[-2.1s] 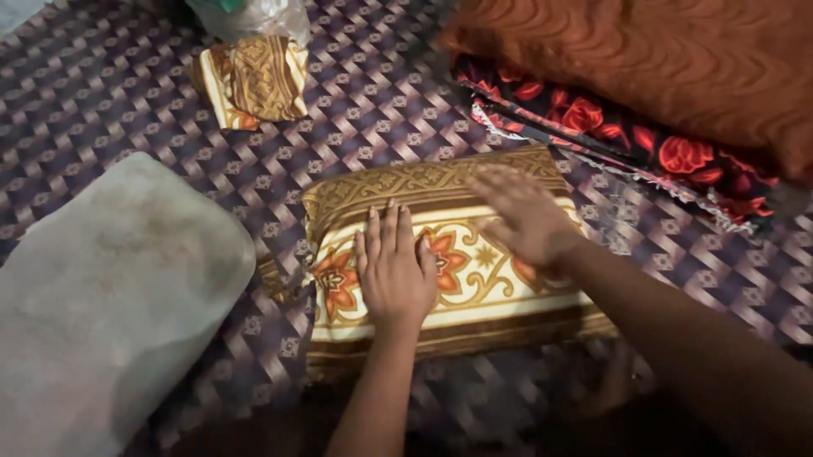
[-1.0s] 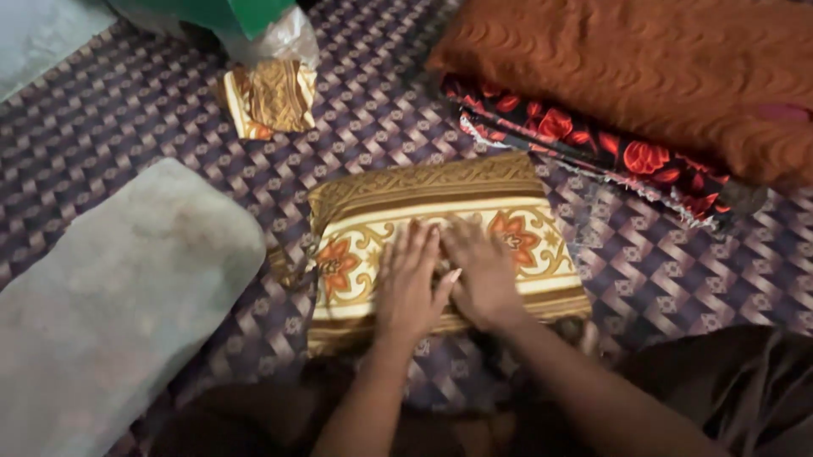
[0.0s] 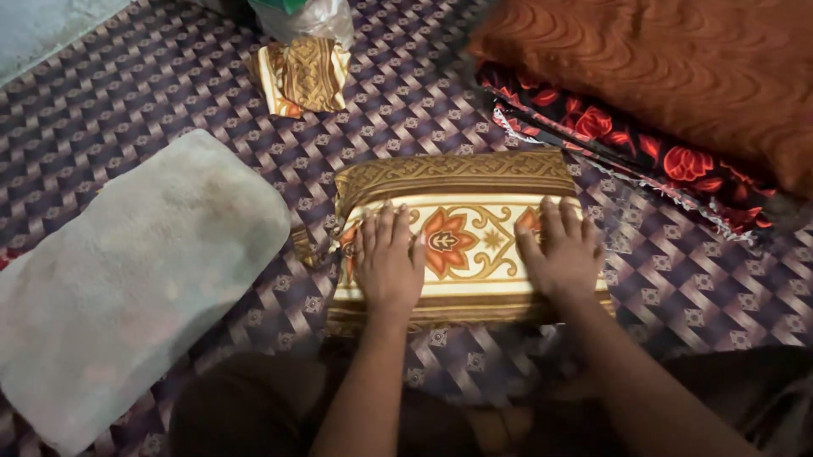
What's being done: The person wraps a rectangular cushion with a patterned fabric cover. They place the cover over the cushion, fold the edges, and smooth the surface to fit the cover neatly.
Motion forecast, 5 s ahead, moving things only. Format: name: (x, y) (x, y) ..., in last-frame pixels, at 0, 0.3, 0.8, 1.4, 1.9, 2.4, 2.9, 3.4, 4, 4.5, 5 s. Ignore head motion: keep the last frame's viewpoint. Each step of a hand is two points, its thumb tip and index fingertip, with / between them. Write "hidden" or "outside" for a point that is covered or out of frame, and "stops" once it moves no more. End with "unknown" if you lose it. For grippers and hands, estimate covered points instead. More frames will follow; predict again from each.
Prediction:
left hand: (423, 237)/(406, 205) (462, 236)/(461, 203) (397, 190)/(381, 165) (399, 169)/(381, 154) (385, 206)/(368, 170) (427, 246)/(411, 211) (474, 260)/(459, 221) (391, 242)/(364, 216) (430, 255)/(406, 219) (449, 236)/(440, 203) (442, 194)/(435, 165)
right hand: (519, 230)/(549, 197) (461, 250)/(461, 209) (515, 172)/(539, 146) (513, 161)/(534, 139) (559, 196)/(591, 172) (512, 239)/(541, 199) (474, 259)/(477, 219) (551, 236)/(589, 216) (515, 244)/(550, 211) (459, 248)/(468, 206) (471, 196)/(482, 165)

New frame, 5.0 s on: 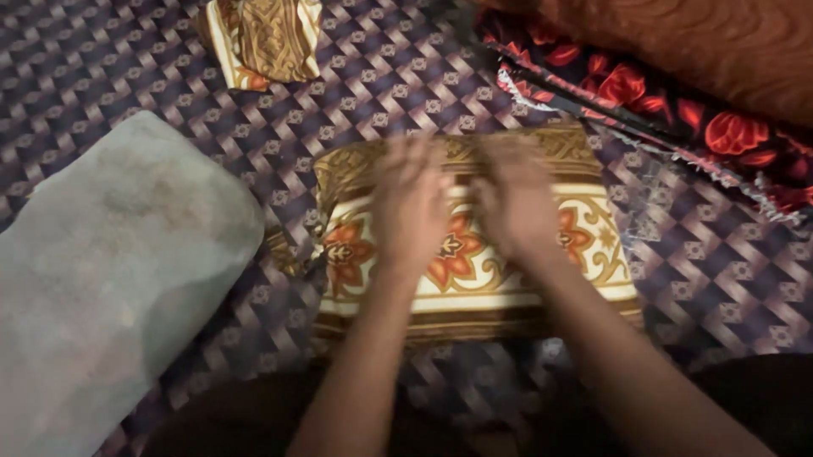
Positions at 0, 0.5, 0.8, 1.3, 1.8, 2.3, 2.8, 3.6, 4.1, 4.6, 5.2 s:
left hand: (445, 178)/(435, 142) (422, 153)/(402, 128) (374, 198)/(356, 166) (436, 246)/(425, 206) (494, 285)/(464, 220) (419, 245)/(404, 208) (438, 234)/(427, 195) (389, 207)/(376, 172) (442, 182)/(434, 148) (425, 198)/(387, 171) (426, 221)/(395, 190)
right hand: (479, 179)/(492, 139) (489, 152)/(509, 118) (567, 177)/(597, 148) (497, 239)/(513, 189) (478, 280)/(477, 223) (557, 227)/(603, 195) (496, 219)/(517, 169) (469, 187)/(489, 142) (446, 188)/(451, 144) (549, 177)/(593, 146) (475, 238)/(494, 183)

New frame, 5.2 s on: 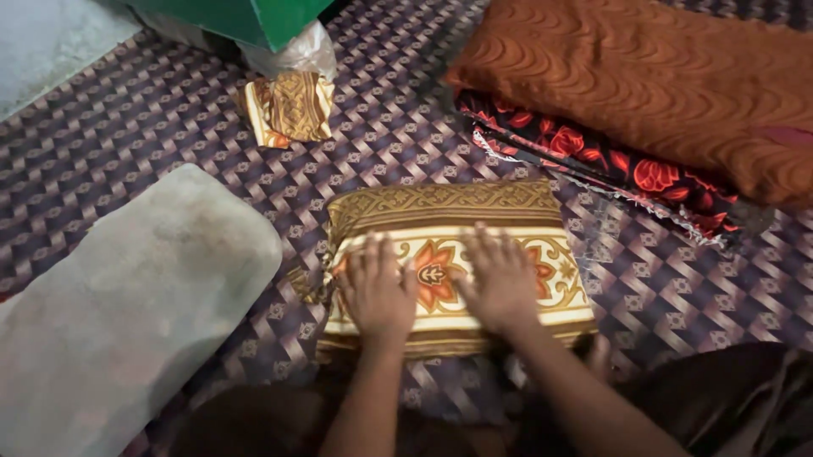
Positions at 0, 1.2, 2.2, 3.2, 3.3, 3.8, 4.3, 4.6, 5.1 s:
left hand: (410, 258)/(384, 234) (429, 305)/(389, 263) (406, 271)/(391, 238) (388, 251)/(375, 225) (403, 251)/(393, 222) (411, 260)/(400, 228) (408, 262)/(399, 231) (408, 258)/(398, 229) (458, 284)/(460, 253)
right hand: (451, 273)/(466, 228) (483, 272)/(511, 231) (475, 250)/(496, 213) (500, 230)/(527, 199) (494, 230)/(517, 198) (468, 229)/(485, 191) (414, 261)/(413, 226) (486, 212)/(498, 186) (476, 272)/(482, 235)

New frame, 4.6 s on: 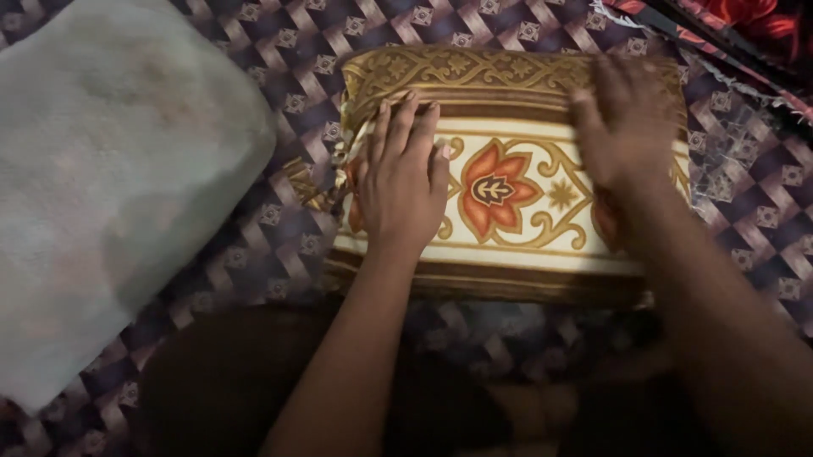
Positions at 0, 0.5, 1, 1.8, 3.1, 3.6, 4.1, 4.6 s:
left hand: (441, 149)/(432, 105) (507, 192)/(516, 149) (506, 215)/(508, 155) (476, 151)/(475, 107) (432, 173)/(421, 131) (482, 166)/(479, 114) (397, 114)/(368, 79) (459, 147)/(446, 104)
right hand: (564, 89)/(586, 50) (534, 177)/(551, 124) (513, 167)/(532, 107) (506, 151)/(537, 99) (440, 183)/(441, 126) (488, 168)/(502, 108) (568, 113)/(610, 73) (486, 157)/(501, 100)

